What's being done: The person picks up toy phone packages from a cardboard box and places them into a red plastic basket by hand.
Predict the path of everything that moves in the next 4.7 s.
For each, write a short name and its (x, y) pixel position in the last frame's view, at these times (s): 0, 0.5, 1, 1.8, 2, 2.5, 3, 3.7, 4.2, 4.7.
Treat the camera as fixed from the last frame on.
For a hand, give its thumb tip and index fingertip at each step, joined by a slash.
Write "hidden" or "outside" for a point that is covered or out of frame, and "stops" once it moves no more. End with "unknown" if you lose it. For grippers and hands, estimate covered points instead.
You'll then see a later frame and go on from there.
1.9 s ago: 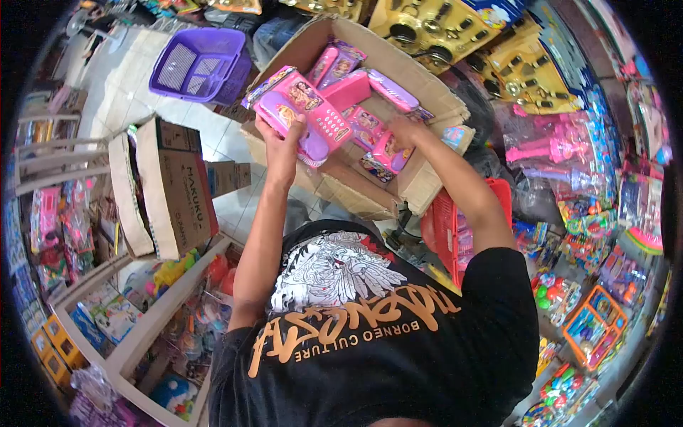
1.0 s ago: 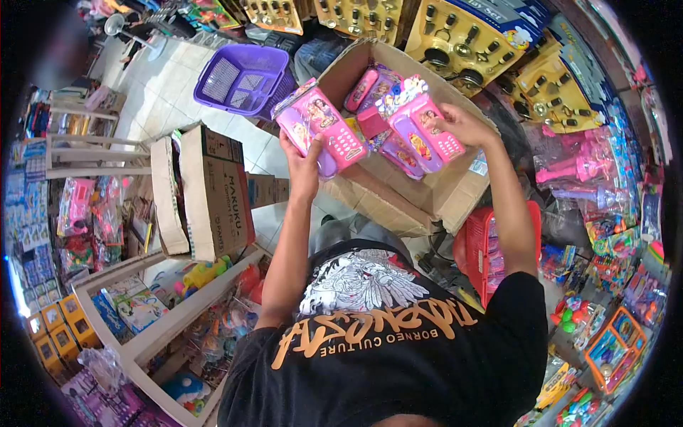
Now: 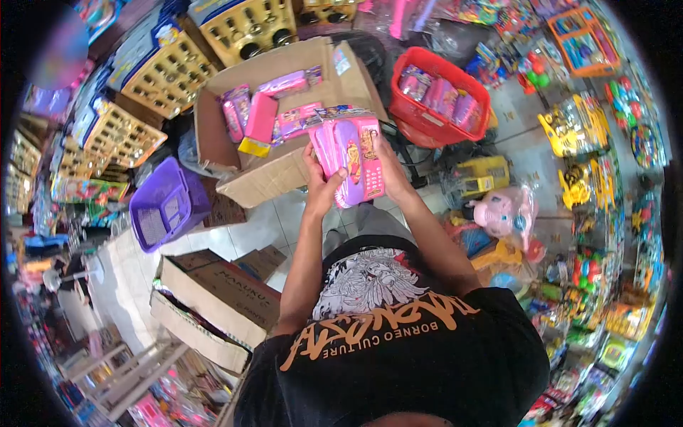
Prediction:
pink toy phone package: (323, 153) (426, 139) (462, 120) (436, 85) (427, 77) (418, 87) stops
pink toy phone package: (355, 159) (436, 158) (464, 135) (455, 96) (444, 100) stops
left hand: (346, 169)/(315, 140) (443, 156)/(428, 127) (479, 135)/(463, 113) (440, 78)/(421, 73) (429, 70)/(412, 62) (423, 86)/(409, 76) (422, 87)/(408, 65) (444, 85)/(438, 75) (431, 184)/(425, 182) (404, 221)/(394, 222)
right hand: (377, 139)/(364, 133) (447, 154)/(456, 140) (482, 126)/(486, 119) (469, 95)/(469, 94) (462, 102)/(473, 101) (456, 106)/(467, 100) (459, 106)/(477, 105) (478, 110)/(480, 107) (450, 198)/(447, 198) (439, 220)/(435, 219)

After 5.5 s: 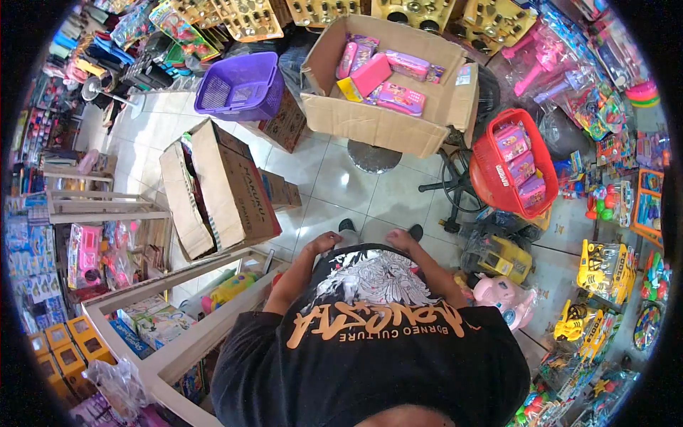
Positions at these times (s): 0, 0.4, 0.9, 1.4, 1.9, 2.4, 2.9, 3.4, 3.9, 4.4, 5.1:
pink toy phone package: (399, 99) (399, 99) (399, 99) (395, 97) (413, 77) (372, 51) (337, 67) (336, 59) (362, 54) (357, 51) (397, 117)
pink toy phone package: (368, 76) (368, 76) (368, 76) (368, 76) (368, 76) (368, 76) (368, 76) (378, 72) (395, 65) (388, 57) (427, 142)
left hand: (342, 239)/(339, 239) (343, 203)/(345, 203) (376, 62)/(378, 72) (394, 93)/(387, 101) (384, 69)/(377, 83) (368, 55)/(368, 54) (336, 67)/(318, 64) (338, 59)/(319, 58) (367, 59)/(349, 50) (364, 54)/(354, 44) (406, 125)/(398, 101)
right hand: (385, 237)/(387, 236) (382, 189)/(379, 190) (400, 74)/(400, 73) (404, 116)/(407, 88) (420, 94)/(429, 76) (382, 61)/(390, 46) (378, 76)/(370, 59) (377, 70)/(391, 62) (394, 59)/(399, 56) (409, 53)/(403, 47) (437, 142)/(450, 131)

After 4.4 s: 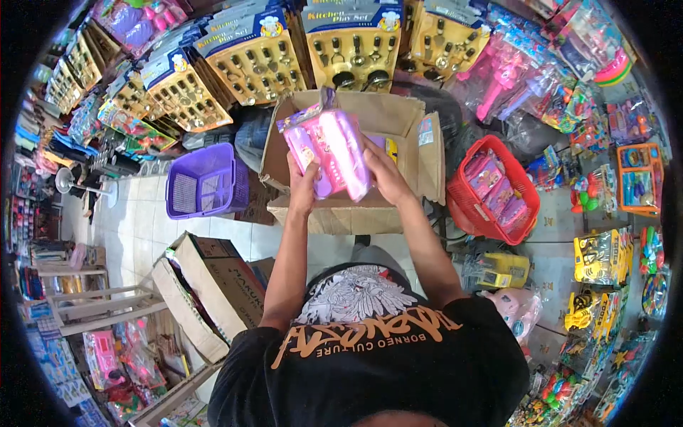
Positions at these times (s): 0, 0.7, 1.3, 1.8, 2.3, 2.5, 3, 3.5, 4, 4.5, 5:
pink toy phone package: (311, 156) (368, 228) (503, 243) (509, 236) (517, 195) (513, 191) (503, 192) (501, 198) stops
pink toy phone package: (344, 151) (402, 241) (510, 262) (520, 259) (526, 223) (521, 217) stops
left hand: (319, 160)/(305, 145) (379, 239)/(366, 210) (510, 255)/(509, 232) (517, 242)/(515, 217) (522, 201)/(526, 172) (516, 194)/(522, 166) (508, 195)/(509, 173) (507, 202)/(506, 178) (508, 206)/(511, 181) (472, 256)/(472, 249) (402, 286)/(395, 284)
right hand: (366, 152)/(358, 136) (412, 251)/(423, 225) (517, 268)/(523, 263) (526, 265)/(534, 258) (531, 223)/(539, 222) (525, 216)/(534, 217) (518, 211)/(534, 215) (516, 218)/(532, 220) (518, 226)/(535, 225) (470, 273)/(470, 266) (433, 303)/(433, 302)

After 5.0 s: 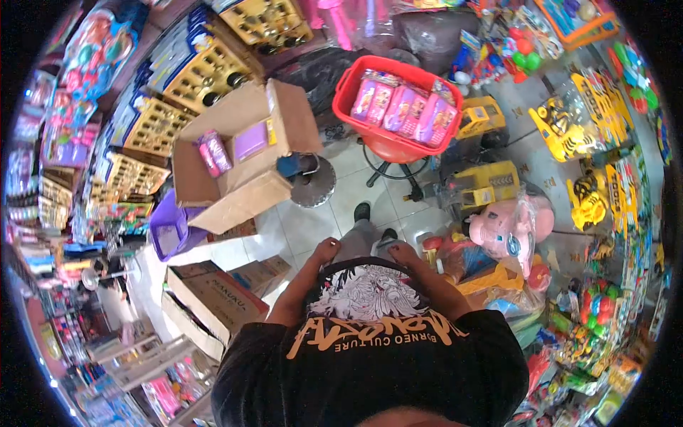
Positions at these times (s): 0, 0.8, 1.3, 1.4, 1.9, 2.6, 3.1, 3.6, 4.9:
purple toy phone package: (213, 154) (213, 154) (213, 154) (213, 154) (213, 154) (218, 154) (216, 151) (186, 162) (335, 155)
purple toy phone package: (253, 140) (253, 140) (253, 140) (253, 140) (253, 140) (269, 141) (238, 133) (201, 154) (380, 162)
left hand: (341, 243)/(339, 244) (288, 257)/(291, 255) (216, 238)/(231, 233) (197, 225)/(211, 218) (215, 151)/(215, 155) (225, 164)/(214, 167) (225, 159)/(217, 155) (202, 167)/(197, 158) (345, 148)/(349, 140)
right hand: (387, 250)/(391, 249) (343, 251)/(352, 250) (254, 229)/(262, 233) (227, 211)/(235, 216) (236, 136)/(254, 137) (277, 136)/(300, 149) (238, 127)/(264, 115) (192, 148)/(210, 130) (421, 142)/(411, 147)

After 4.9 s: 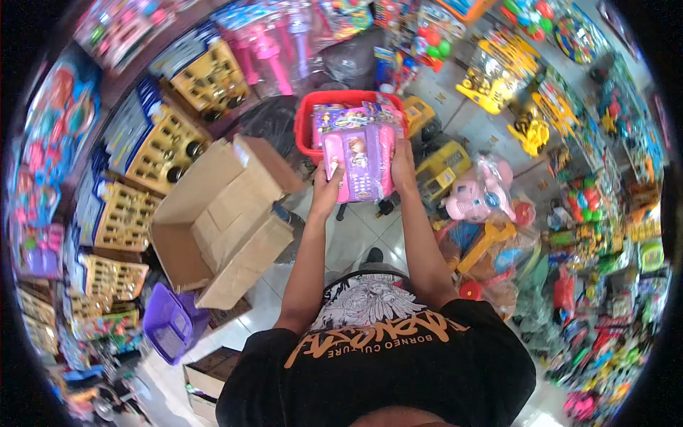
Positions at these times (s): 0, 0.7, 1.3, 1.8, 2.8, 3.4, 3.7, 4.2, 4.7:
purple toy phone package: (348, 162) (365, 119) (331, 107) (333, 104) (338, 89) stops
purple toy phone package: (382, 158) (406, 132) (361, 113) (361, 112) (378, 288) stops
red plastic basket: (351, 126) (351, 126) (351, 126) (351, 126) (352, 129) (365, 122) (402, 135) (469, 225) (490, 320)
left hand: (342, 163)/(340, 158) (353, 140)/(341, 135) (327, 128)/(317, 125) (332, 133)/(315, 122) (305, 110)/(301, 128) (330, 105)/(316, 102) (371, 109)/(362, 98) (460, 183)/(460, 165) (505, 284)/(508, 266)
right hand: (400, 136)/(391, 146) (406, 130)/(413, 134) (352, 117)/(380, 104) (349, 124)/(372, 107) (400, 113)/(403, 123) (415, 118)/(419, 130) (448, 152)/(454, 162) (491, 272)/(491, 281) (488, 364)/(484, 369)

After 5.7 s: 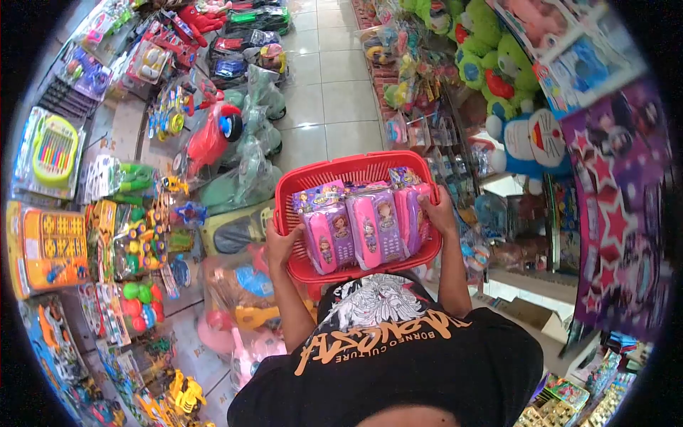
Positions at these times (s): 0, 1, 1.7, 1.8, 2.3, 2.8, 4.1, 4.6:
red plastic basket: (357, 217) (318, 55) (318, 3) outside outside outside outside outside
left hand: (303, 225)/(284, 216) (274, 56)/(263, 63) (282, 1)/(277, 7) outside/(274, 2) outside outside outside outside
right hand: (418, 197)/(428, 182) (364, 39)/(372, 45) outside outside outside outside outside outside/(345, 6)

